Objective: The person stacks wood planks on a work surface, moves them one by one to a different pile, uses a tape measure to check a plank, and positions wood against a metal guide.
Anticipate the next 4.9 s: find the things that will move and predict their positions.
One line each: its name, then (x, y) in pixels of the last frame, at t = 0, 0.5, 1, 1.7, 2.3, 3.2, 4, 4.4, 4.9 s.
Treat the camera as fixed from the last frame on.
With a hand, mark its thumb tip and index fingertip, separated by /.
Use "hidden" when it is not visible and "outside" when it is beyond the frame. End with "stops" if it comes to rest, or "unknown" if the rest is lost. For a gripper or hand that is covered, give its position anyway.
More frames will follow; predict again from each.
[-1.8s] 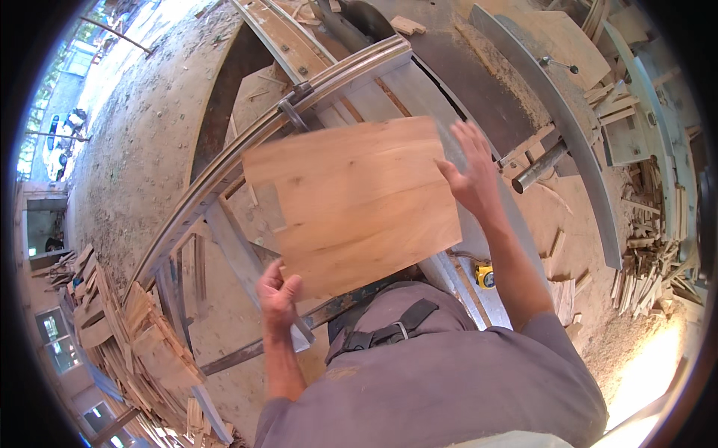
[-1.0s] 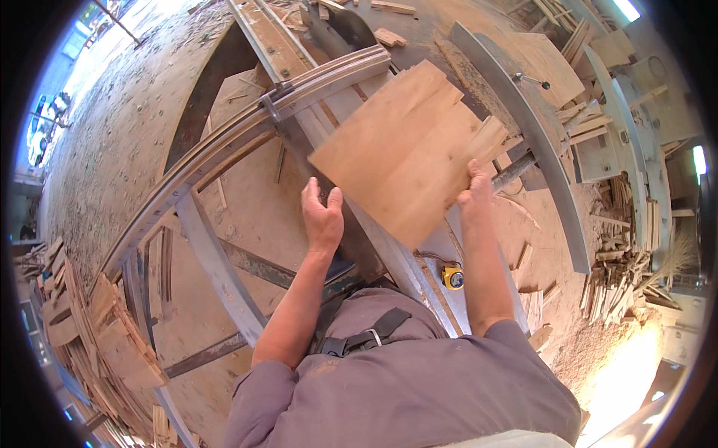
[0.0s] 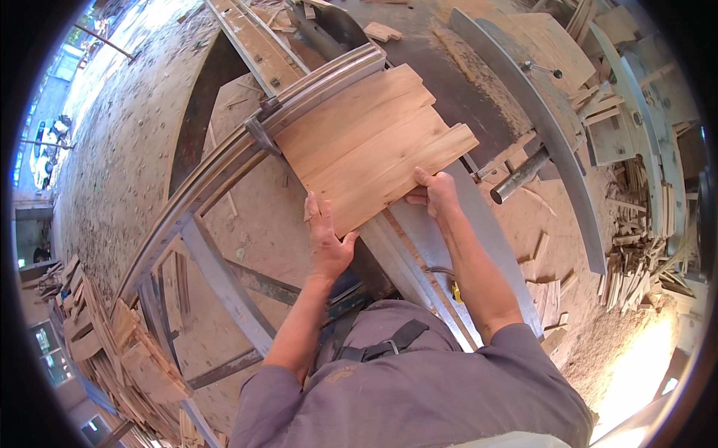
glued wooden panel: (370, 146) (367, 146) (363, 144) (360, 132) (333, 104) (299, 61) (313, 81) (338, 111) (362, 183)
sliding saw table with metal crosscut fence: (256, 131) (256, 131) (256, 131) (253, 127) (238, 102) (225, 67) (238, 76) (256, 104) (256, 104)
left hand: (354, 232)/(329, 199) (355, 231)/(324, 198) (301, 200)/(276, 177) (218, 126)/(217, 140) (208, 103)/(206, 115) (198, 67)/(197, 80) (208, 82)/(206, 95) (253, 139)/(231, 130) (300, 218)/(301, 208)
right hand: (416, 167)/(413, 171) (415, 170)/(425, 191) (377, 182)/(378, 169) (357, 170)/(361, 142) (331, 139)/(339, 113) (294, 86)/(302, 64) (318, 109)/(323, 84) (393, 119)/(406, 95) (426, 237)/(447, 219)

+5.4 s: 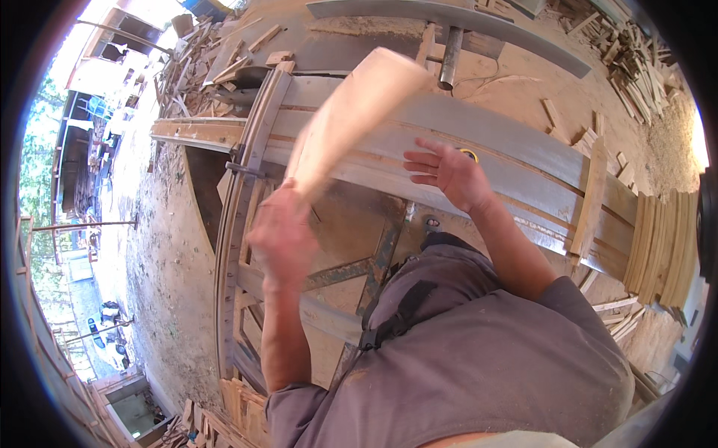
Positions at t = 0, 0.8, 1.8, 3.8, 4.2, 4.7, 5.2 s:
glued wooden panel: (350, 118) (376, 212) (390, 212) (364, 220) (418, 204) (418, 191) (418, 191)
yellow tape measure: (468, 156) (468, 156) (468, 156) (512, 190) (537, 248) (464, 284) (440, 295)
left hand: (301, 205)/(299, 194) (345, 283)/(323, 266) (365, 261)/(351, 253) (304, 254)/(290, 241) (389, 262)/(387, 249) (411, 278)/(414, 265) (429, 297)/(429, 282)
right hand: (449, 143)/(416, 145) (433, 247)/(426, 242) (440, 249)/(439, 242) (502, 190)/(511, 181) (540, 237)/(537, 235) (453, 295)/(461, 274) (430, 311)/(430, 287)

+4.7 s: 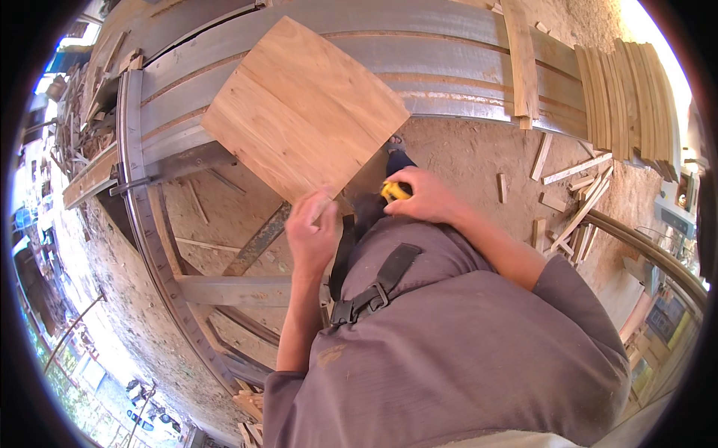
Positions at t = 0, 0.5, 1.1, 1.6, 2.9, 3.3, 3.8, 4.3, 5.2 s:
glued wooden panel: (303, 110) (303, 110) (303, 110) (303, 110) (304, 113) (304, 109) (272, 130) (268, 122) (287, 82)
yellow tape measure: (395, 193) (371, 216) (459, 196) (447, 187) (430, 189) (436, 184) (456, 141) (463, 111) (449, 70)
left hand: (331, 210)/(327, 194) (363, 223)/(356, 207) (278, 218)/(258, 200) (308, 196)/(282, 190) (314, 197)/(314, 181) (316, 196)/(311, 181) (263, 219)/(259, 205) (270, 215)/(267, 199) (300, 214)/(288, 188)
right hand: (390, 210)/(390, 183) (369, 240)/(359, 211) (458, 196)/(457, 198) (433, 166)/(437, 177) (415, 162)/(419, 174) (425, 157)/(427, 167) (447, 110)/(442, 117) (445, 83)/(447, 91) (386, 83)/(375, 75)

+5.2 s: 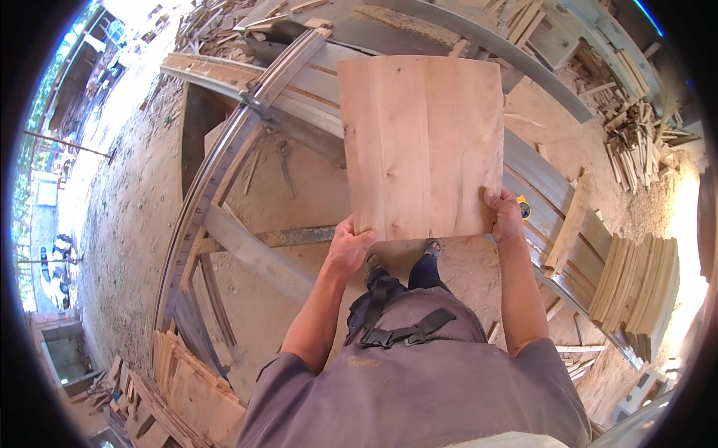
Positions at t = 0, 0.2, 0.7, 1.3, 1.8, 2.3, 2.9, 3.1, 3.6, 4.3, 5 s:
glued wooden panel: (423, 146) (424, 141) (450, 109) (395, 184) (396, 186) (398, 185) (394, 120) (437, 127) (475, 154) (488, 167) (515, 214)
left hand: (375, 234)/(377, 212) (373, 233)/(375, 214) (413, 197)/(385, 149) (378, 218)/(376, 204) (376, 219)/(373, 206) (376, 220)/(372, 205) (392, 190)/(383, 171) (423, 212)/(419, 196) (453, 232)/(442, 199) (464, 247)/(455, 206) (443, 281)/(444, 249)
right hand: (484, 191)/(480, 182) (488, 192)/(484, 182) (479, 199)/(487, 189) (399, 251)/(407, 219) (388, 180)/(400, 149) (387, 173)/(399, 143) (413, 199)/(430, 164) (430, 208)/(450, 161) (458, 263)/(468, 207) (444, 241)/(459, 217) (502, 268)/(516, 246)

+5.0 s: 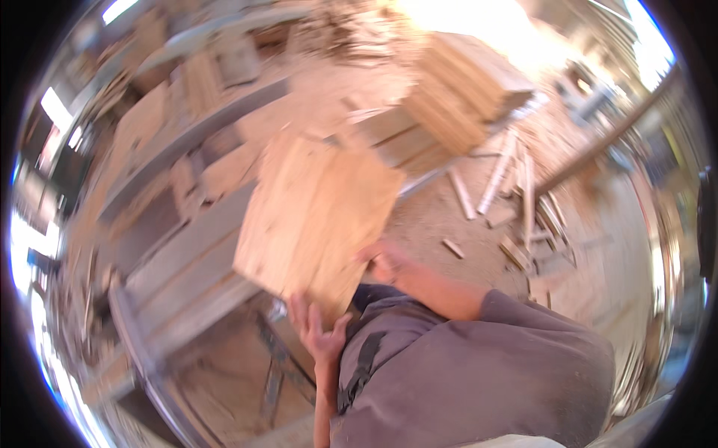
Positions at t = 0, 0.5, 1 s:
glued wooden panel: (316, 218) (450, 76) (500, 68)
left hand: (348, 313)/(316, 303) (300, 305)/(282, 291) (375, 252)/(364, 234)
right hand: (356, 256)/(345, 231) (502, 100)/(496, 93) (526, 102)/(536, 91)

